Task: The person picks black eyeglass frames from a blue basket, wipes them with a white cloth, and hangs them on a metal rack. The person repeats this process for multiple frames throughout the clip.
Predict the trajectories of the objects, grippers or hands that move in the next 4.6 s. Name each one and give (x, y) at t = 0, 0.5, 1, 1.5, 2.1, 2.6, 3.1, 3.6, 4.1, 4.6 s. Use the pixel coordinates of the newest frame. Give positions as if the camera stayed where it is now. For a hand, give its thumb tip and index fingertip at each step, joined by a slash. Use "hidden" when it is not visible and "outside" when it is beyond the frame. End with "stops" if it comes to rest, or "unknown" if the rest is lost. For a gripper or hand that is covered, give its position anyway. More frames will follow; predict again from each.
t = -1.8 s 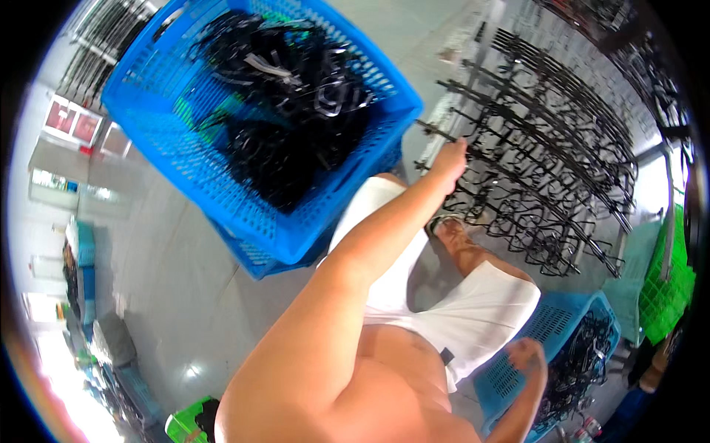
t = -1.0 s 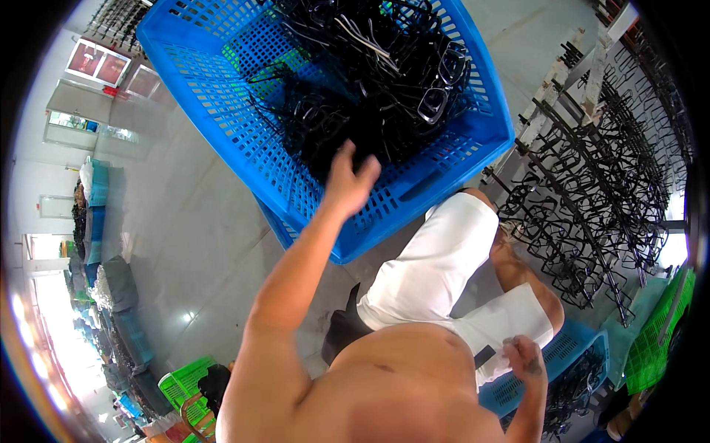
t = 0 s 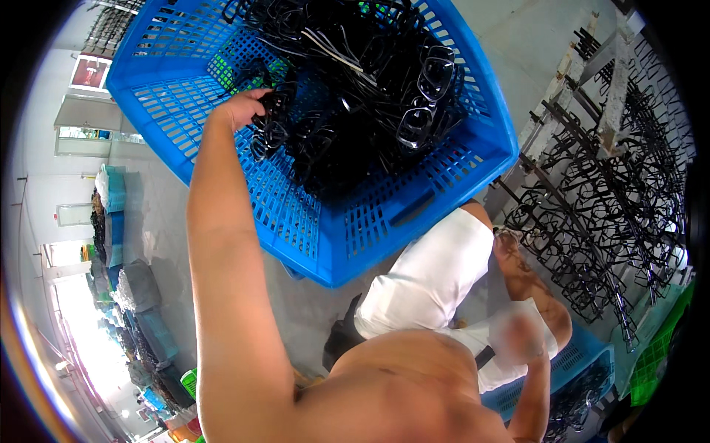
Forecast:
bunch of black eyeglass frames: (273, 116) (315, 186) (294, 180) (329, 251) (486, 280) (505, 340) (512, 336) (495, 331) (466, 295) (472, 291)
black eyeglass frame: hidden hidden hidden hidden hidden hidden hidden (566, 383) (593, 285) (582, 228)
left hand: (267, 111)/(278, 91) (311, 179)/(322, 158) (268, 142)/(299, 146) (287, 191)/(331, 193) (450, 297)/(459, 268) (449, 355)/(474, 331) (477, 364)/(508, 309) (489, 355)/(529, 296) (445, 264)/(486, 251) (451, 264)/(484, 248)
right hand: (508, 329)/(511, 319) (485, 333)/(488, 319) (460, 335)/(461, 321) (371, 243)/(432, 174) (547, 328)/(530, 266) (554, 376)/(516, 338) (535, 347)/(537, 319) (570, 375)/(568, 363) (584, 304)/(595, 273) (588, 224)/(586, 213)

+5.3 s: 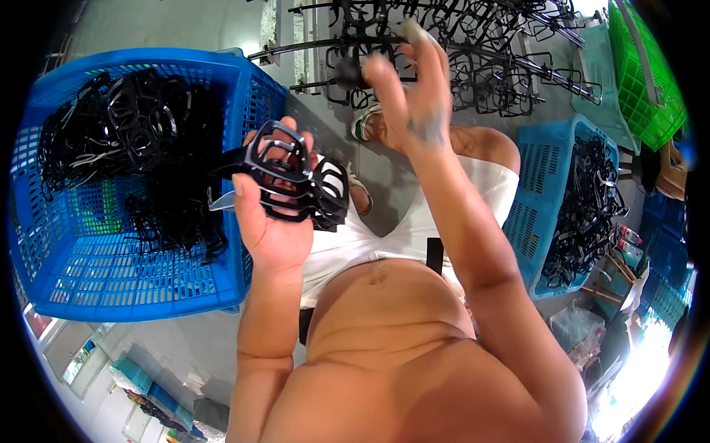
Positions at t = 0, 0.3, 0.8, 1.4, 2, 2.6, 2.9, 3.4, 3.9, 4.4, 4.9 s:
bunch of black eyeglass frames: (291, 177) (317, 204) (329, 120) (330, 114) (362, 191) (325, 89) (330, 88) (323, 90) (430, 200) (552, 287) (565, 282)
black eyeglass frame: hidden (415, 164) (460, 51) (439, 52) (507, 64) (507, 64) (507, 64) hidden hidden hidden hidden
black eyeglass frame: hidden hidden hidden hidden (460, 203) (509, 106) (547, 102) (493, 48) hidden hidden hidden
left hand: (230, 183)/(261, 129) (294, 203)/(326, 159) (354, 100)/(358, 77) (357, 102)/(349, 76) (388, 183)/(401, 137) (352, 74)/(351, 70) (351, 71)/(352, 69) (341, 75)/(340, 71) (401, 169)/(424, 120) (424, 171)/(437, 175) (347, 175)/(363, 173)
right hand: (357, 80)/(378, 47) (429, 252)/(401, 195) (464, 56)/(456, 42) (443, 45)/(447, 36) (483, 243)/(442, 204) (525, 115)/(503, 92) (546, 106)/(544, 78) (501, 50)/(493, 43) (455, 231)/(456, 167) (547, 280)/(554, 281) (577, 274)/(570, 274)

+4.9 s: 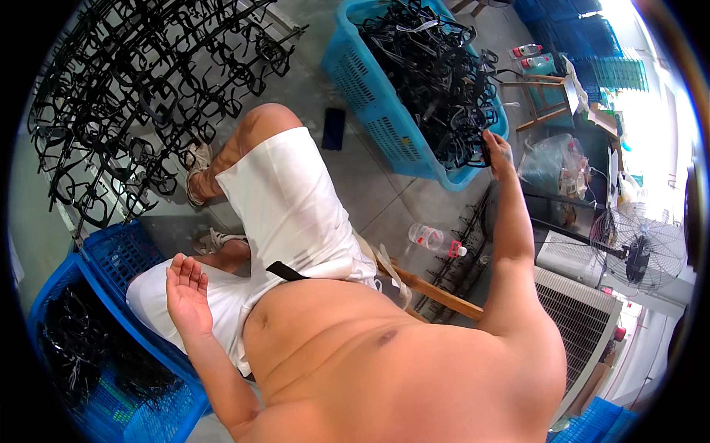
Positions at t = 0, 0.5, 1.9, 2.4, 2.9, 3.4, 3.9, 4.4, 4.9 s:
bunch of black eyeglass frames: hidden hidden (173, 357) (163, 356) (171, 330) (164, 302) (185, 318) (203, 262) (130, 329)
black eyeglass frame: hidden hidden hidden hidden hidden (280, 274) (491, 78) hidden hidden
left hand: (170, 269)/(182, 254) (165, 311)/(160, 304) (193, 357)/(172, 348) (174, 381)/(149, 373) (196, 339)/(146, 300) (165, 301)/(135, 242) (138, 346)/(133, 278) (167, 278)/(160, 224) (166, 308)/(139, 273)
right hand: (483, 130)/(479, 134) (476, 126)/(489, 122) (198, 369)/(151, 363) (177, 340)/(150, 338) (195, 280)/(186, 278) (318, 266)/(291, 253) (499, 80)/(494, 80) (251, 275)/(231, 212) (258, 299)/(226, 277)

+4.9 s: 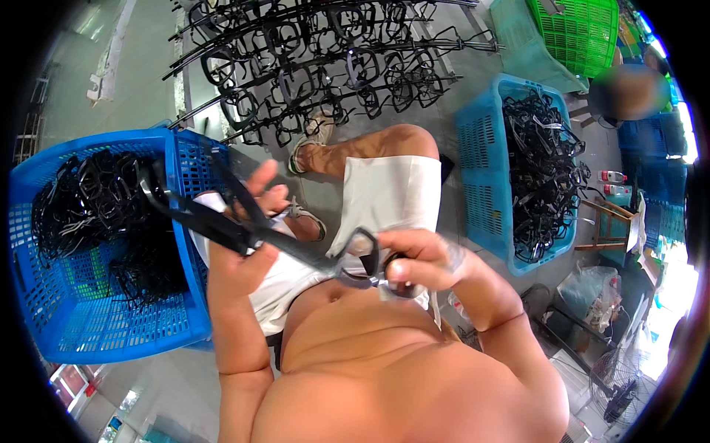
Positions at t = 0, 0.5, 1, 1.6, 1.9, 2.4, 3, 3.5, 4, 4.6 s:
bunch of black eyeglass frames: (222, 227) (281, 225) (284, 207) (320, 184) (290, 192) (284, 196) (329, 182) (261, 200) (201, 141) (235, 218)
black eyeglass frame: (372, 266) (426, 43) (401, 45) (414, 54) (414, 54) (414, 54) (414, 54) (414, 54) (414, 54) hidden
black eyeglass frame: hidden hidden hidden (360, 176) (446, 183) (456, 45) (458, 50) (458, 50) (458, 50) hidden
black eyeglass frame: hidden hidden hidden hidden hidden hidden hidden (528, 143) (490, 42) (496, 62)
left hand: (279, 231)/(275, 187) (221, 207)/(261, 180) (234, 197)/(254, 170) (309, 182)/(319, 150) (331, 192)/(323, 159) (228, 175)/(261, 149) (272, 181)/(290, 144) (239, 170)/(268, 145) (212, 133)/(219, 128) (202, 201)/(210, 191)
right hand: (394, 266)/(359, 237) (439, 48)/(431, 38) (407, 33)/(402, 27) (372, 225)/(358, 193) (469, 170)/(429, 147) (459, 39)/(449, 30) (417, 120)/(432, 78) (522, 164)/(494, 138) (496, 40)/(488, 33) (490, 83)/(486, 79)

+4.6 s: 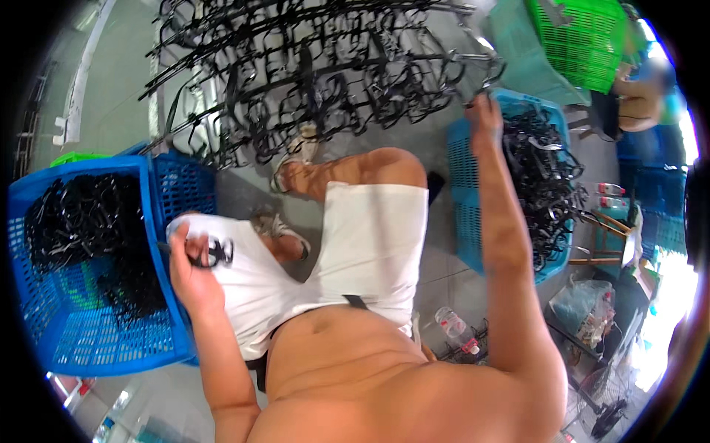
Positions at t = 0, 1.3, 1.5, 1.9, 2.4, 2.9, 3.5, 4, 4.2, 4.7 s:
bunch of black eyeglass frames: (209, 253) (187, 134) (176, 118) (207, 120) (205, 95) (187, 94) hidden hidden hidden hidden
bunch of black eyeglass frames: hidden hidden hidden hidden hidden hidden (133, 286) (119, 293) (111, 307) (129, 330)
left hand: (174, 238)/(184, 224) (145, 137)/(187, 108) (140, 131)/(187, 108) (199, 95)/(210, 110) (205, 89)/(211, 100) (158, 130)/(167, 130) (126, 295)/(118, 302) (106, 307)/(106, 309) (107, 330)/(107, 329) (115, 336)/(113, 311)
right hand: (481, 98)/(477, 94) (199, 171)/(195, 138) (182, 136)/(186, 120) (203, 119)/(203, 108) (209, 104)/(208, 92) (209, 106)/(218, 91) (138, 278)/(154, 267) (123, 280)/(124, 276) (113, 287)/(115, 288) (157, 345)/(136, 314)

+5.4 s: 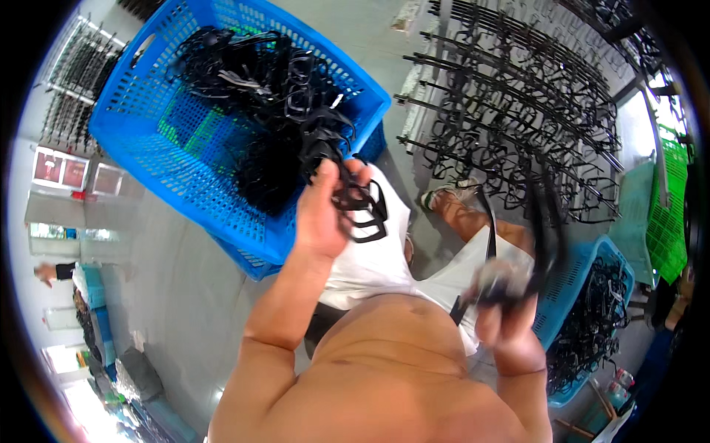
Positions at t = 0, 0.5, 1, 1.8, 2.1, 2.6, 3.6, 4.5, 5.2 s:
bunch of black eyeglass frames: (344, 183) (415, 204) (435, 213) (378, 192) (379, 186) (382, 179) (398, 178) (440, 141) (440, 137)
black eyeglass frame: hidden hidden hidden (459, 295) (512, 118) (511, 128) (507, 136) (500, 133) (500, 133)
left hand: (321, 168)/(350, 169) (419, 228)/(434, 186) (412, 206)/(446, 190) (350, 163)/(386, 144) (346, 161)/(384, 145) (333, 148)/(381, 141) (359, 141)/(395, 135) (449, 137)/(445, 125) (453, 151)/(445, 134)
right hand: (469, 296)/(468, 282) (459, 226)/(453, 199) (479, 233)/(476, 214) (481, 290)/(480, 280) (514, 135)/(514, 131) (510, 133)/(511, 129) (509, 134)/(522, 128) (545, 160)/(545, 154) (548, 151)/(543, 146)

